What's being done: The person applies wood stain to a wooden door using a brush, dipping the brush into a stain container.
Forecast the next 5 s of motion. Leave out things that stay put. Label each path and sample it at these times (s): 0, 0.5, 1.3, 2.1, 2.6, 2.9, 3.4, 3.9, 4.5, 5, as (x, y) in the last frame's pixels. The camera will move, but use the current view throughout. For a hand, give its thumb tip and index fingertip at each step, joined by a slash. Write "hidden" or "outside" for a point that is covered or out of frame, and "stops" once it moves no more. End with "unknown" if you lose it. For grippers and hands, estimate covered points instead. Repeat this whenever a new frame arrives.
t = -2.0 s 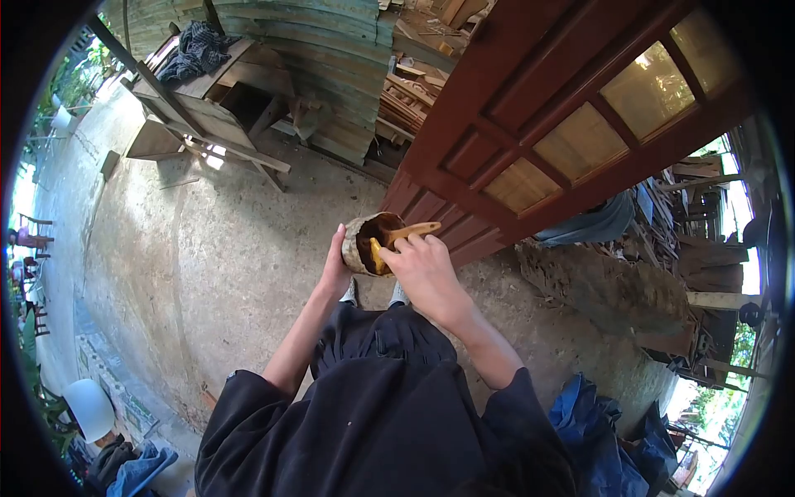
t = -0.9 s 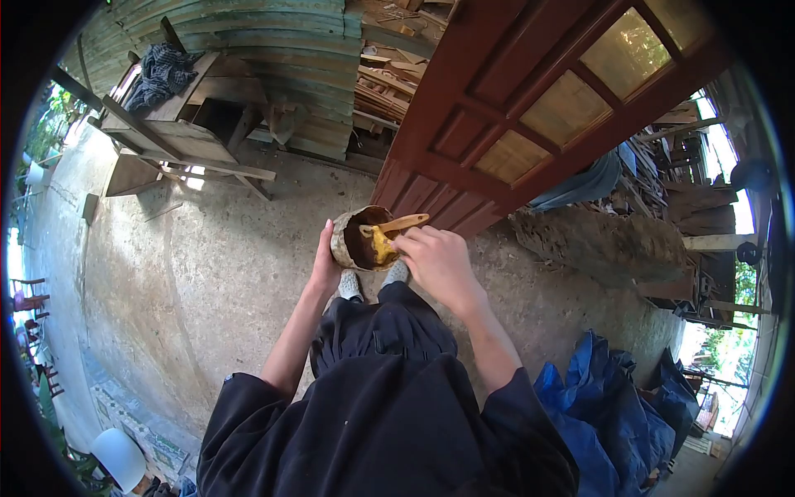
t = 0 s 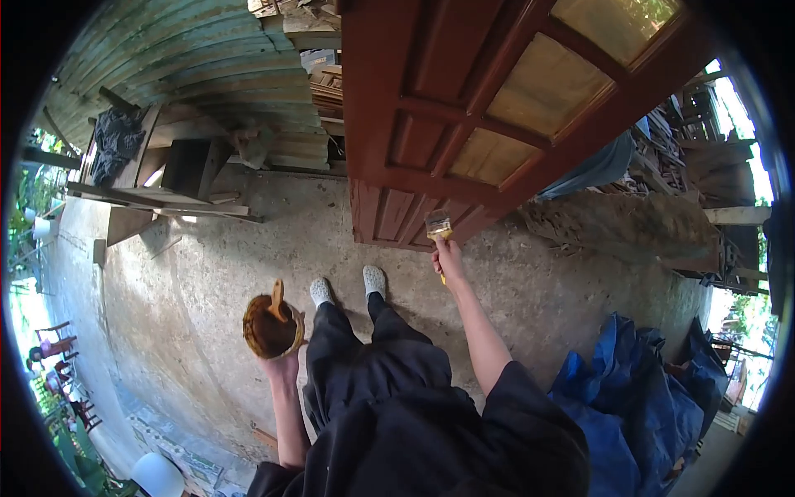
round stain container: (272, 328) (282, 333) (321, 294) (325, 300) (318, 295) (326, 288) (336, 289) stops
yellow-handled paintbrush: (441, 241) (437, 211) (409, 245) (405, 249) (405, 225) (397, 228) (383, 249) (398, 215) (382, 240) (367, 239)
wooden-handled brush: (277, 302) (296, 314) (325, 280) (328, 286) (319, 278) (329, 272) (339, 273) stops
left hand: (260, 329)/(266, 309) (297, 321)/(285, 305) (312, 294)/(320, 282) (314, 304)/(322, 290) (305, 302)/(316, 285) (313, 295)/(321, 279) (321, 295)/(329, 281) unknown
right hand: (436, 238)/(437, 241) (441, 208)/(430, 217) (412, 243)/(404, 248) (400, 242)/(398, 243) (407, 224)/(397, 224) (397, 228)/(389, 230) (383, 242)/(376, 247) (399, 214)/(390, 215) (381, 242)/(377, 246) (363, 233)/(361, 235)

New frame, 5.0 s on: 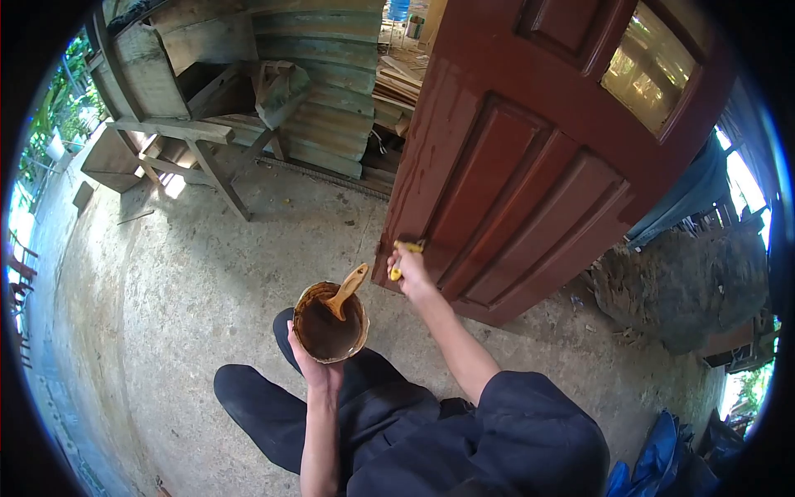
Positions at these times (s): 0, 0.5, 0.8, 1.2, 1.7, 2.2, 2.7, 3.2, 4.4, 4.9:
round stain container: (330, 323) (321, 318) (321, 322) (310, 328) (312, 334) (312, 335) (309, 339) (305, 344) (295, 350) (297, 347)
yellow-handled paintbrush: (404, 255) (482, 72) (401, 213) (388, 294) (419, 161) (402, 249) (378, 288) (406, 186) (455, 322) (466, 323)
wooden-handled brush: (345, 292) (337, 285) (337, 289) (323, 295) (325, 303) (327, 303) (323, 308) (316, 312) (307, 322) (307, 320)
left hand: (291, 324)/(318, 304) (285, 321)/(313, 300) (284, 324)/(310, 303) (277, 335)/(303, 311) (280, 340)/(305, 317) (287, 338)/(308, 316) (284, 342)/(304, 320) (281, 344)/(296, 319) (272, 354)/(293, 328) (276, 346)/(294, 324)
right hand: (401, 242)/(395, 246) (484, 60)/(464, 76) (401, 208)/(391, 225) (383, 281)/(379, 289) (423, 155)/(405, 170) (401, 250)/(393, 264) (372, 280)/(368, 290) (403, 187)/(393, 207) (449, 325)/(449, 335) (457, 327)/(455, 332)

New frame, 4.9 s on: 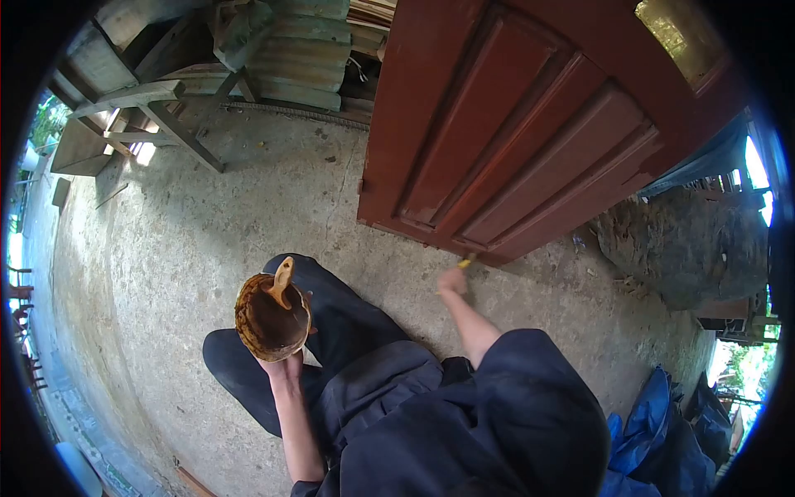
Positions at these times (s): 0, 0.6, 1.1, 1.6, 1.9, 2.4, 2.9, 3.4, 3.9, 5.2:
round stain container: (272, 317) (283, 322) (275, 317) (289, 314) (289, 299) (313, 279) (311, 285) (317, 265) (368, 237) (373, 248)
yellow-handled paintbrush: (463, 263) (383, 236) (496, 287) (345, 233) (328, 192) (308, 274) (307, 288) (324, 249) (371, 241) (549, 243)
wooden-handled brush: (281, 283) (293, 288) (283, 282) (301, 281) (300, 266) (323, 244) (350, 218) (344, 209) hidden (397, 227)
left hand: (249, 321)/(267, 289) (255, 329)/(273, 303) (251, 321)/(266, 294) (261, 318)/(277, 296) (258, 307)/(280, 282) (265, 287)/(293, 263) (270, 289)/(296, 267) (272, 268)/(301, 246) (323, 231)/(363, 219) (341, 241)/(370, 228)
right hand: (453, 268)/(451, 273) (379, 243)/(385, 251) (489, 287)/(485, 297) (343, 239)/(353, 246) (327, 207)/(328, 204) (334, 259)/(325, 250) (322, 283)/(318, 274) (353, 244)/(341, 233) (397, 239)/(391, 228) (553, 248)/(540, 246)

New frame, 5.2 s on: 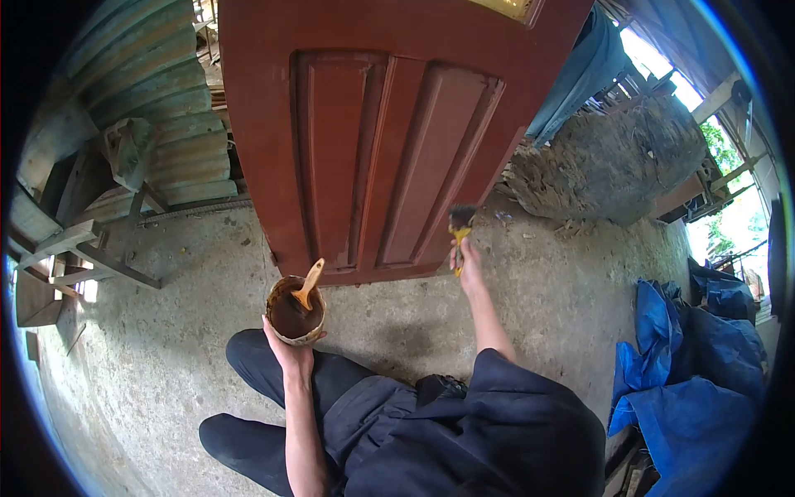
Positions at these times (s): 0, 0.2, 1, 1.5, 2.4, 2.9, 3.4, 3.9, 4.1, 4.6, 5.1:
round stain container: (296, 311) (296, 314) (312, 313) (309, 315) (301, 319) (322, 314) (313, 316) (316, 323) (314, 319) (324, 309) (325, 306)
yellow-handled paintbrush: (460, 234) (440, 275) (528, 167) (458, 227) (450, 251) (501, 115) (436, 238) (411, 285) (416, 261) (497, 124) (440, 208)
wooden-handled brush: (308, 285) (310, 289) (329, 289) (327, 291) (317, 294) (341, 293) (329, 292) (334, 298) (333, 292) (343, 283) (345, 282)
left hand: (266, 316)/(287, 294) (266, 320)/(286, 298) (284, 314)/(303, 293) (277, 318)/(300, 298) (270, 323)/(293, 301) (286, 315)/(310, 297) (278, 319)/(304, 297) (285, 325)/(309, 300) (283, 322)/(308, 297) (290, 309)/(320, 288) (290, 306)/(316, 285)
right hand: (465, 236)/(452, 240) (443, 277)/(435, 285) (537, 178)/(531, 181) (461, 230)/(452, 235) (456, 254)/(454, 262) (507, 127)/(496, 129) (439, 244)/(432, 248) (410, 287)/(407, 292) (420, 265)/(415, 267) (503, 137)/(495, 145) (443, 216)/(431, 217)

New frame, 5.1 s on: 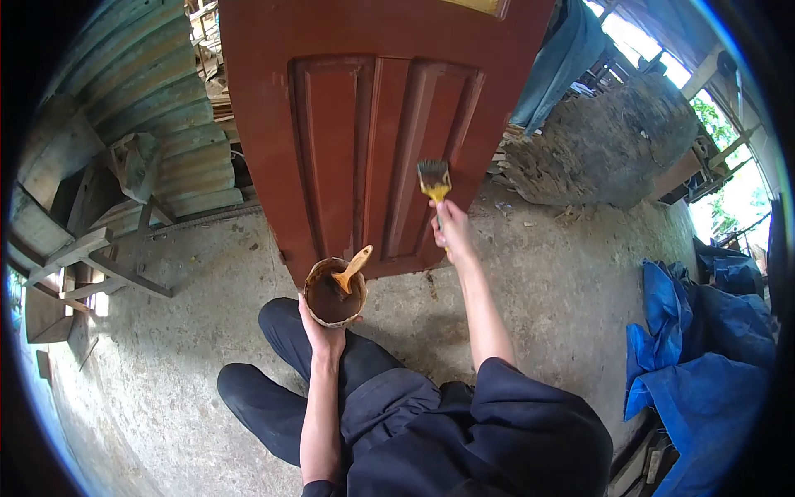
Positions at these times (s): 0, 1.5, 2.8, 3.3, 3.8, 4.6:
round stain container: (334, 293) (330, 294) (324, 297) (310, 306) (306, 313) (308, 307)
yellow-handled paintbrush: (437, 195) (439, 119) (367, 148) (359, 207) (360, 283) (353, 268)
wooden-handled brush: (352, 270) (346, 269) (337, 270) (317, 278) (316, 285) (319, 279)
left hand: (301, 295)/(324, 274) (294, 299)/(319, 278) (292, 303)/(312, 278) (285, 313)/(300, 289) (281, 322)/(293, 298) (284, 314)/(299, 290)
right hand: (440, 202)/(429, 204) (442, 132)/(431, 134) (378, 157)/(367, 168) (364, 214)/(355, 219) (360, 288)/(356, 292) (351, 266)/(348, 273)

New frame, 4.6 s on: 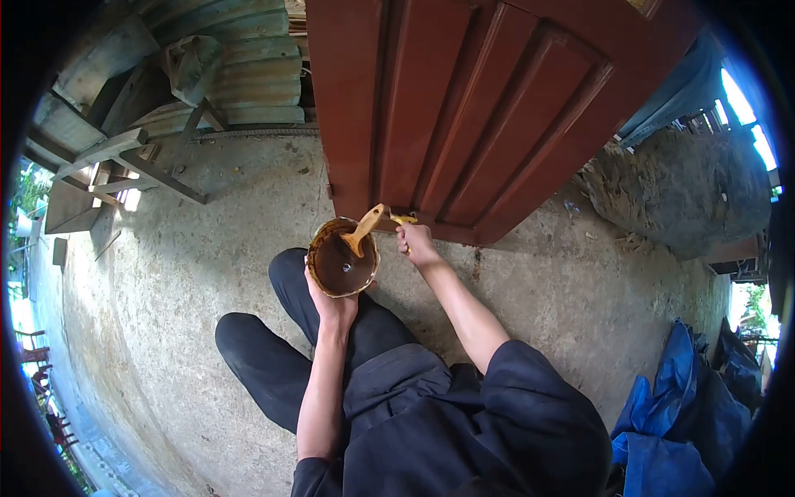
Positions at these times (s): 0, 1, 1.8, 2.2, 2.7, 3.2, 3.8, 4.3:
round stain container: (342, 257) (346, 247) (344, 250) (344, 254) (353, 249) (363, 247) (319, 226) hidden
yellow-handled paintbrush: (404, 224) (460, 27) (384, 218) (458, 147) (525, 130) (579, 125) (586, 121) hidden
wooden-handled brush: (363, 230) (363, 220) (361, 223) (361, 224) (370, 220) (384, 217) (426, 119) hidden
left hand: (313, 258)/(337, 236) (311, 247)/(342, 222) (310, 253)/(336, 229) (313, 254)/(340, 230) (318, 250)/(351, 224) (320, 248)/(353, 222) (149, 232)/(279, 148) unknown
right hand: (402, 220)/(397, 227) (457, 33)/(438, 34) (378, 225)/(376, 220) (462, 165)/(461, 162) (538, 143)/(539, 146) (587, 141)/(575, 147) (588, 133)/(586, 147) unknown

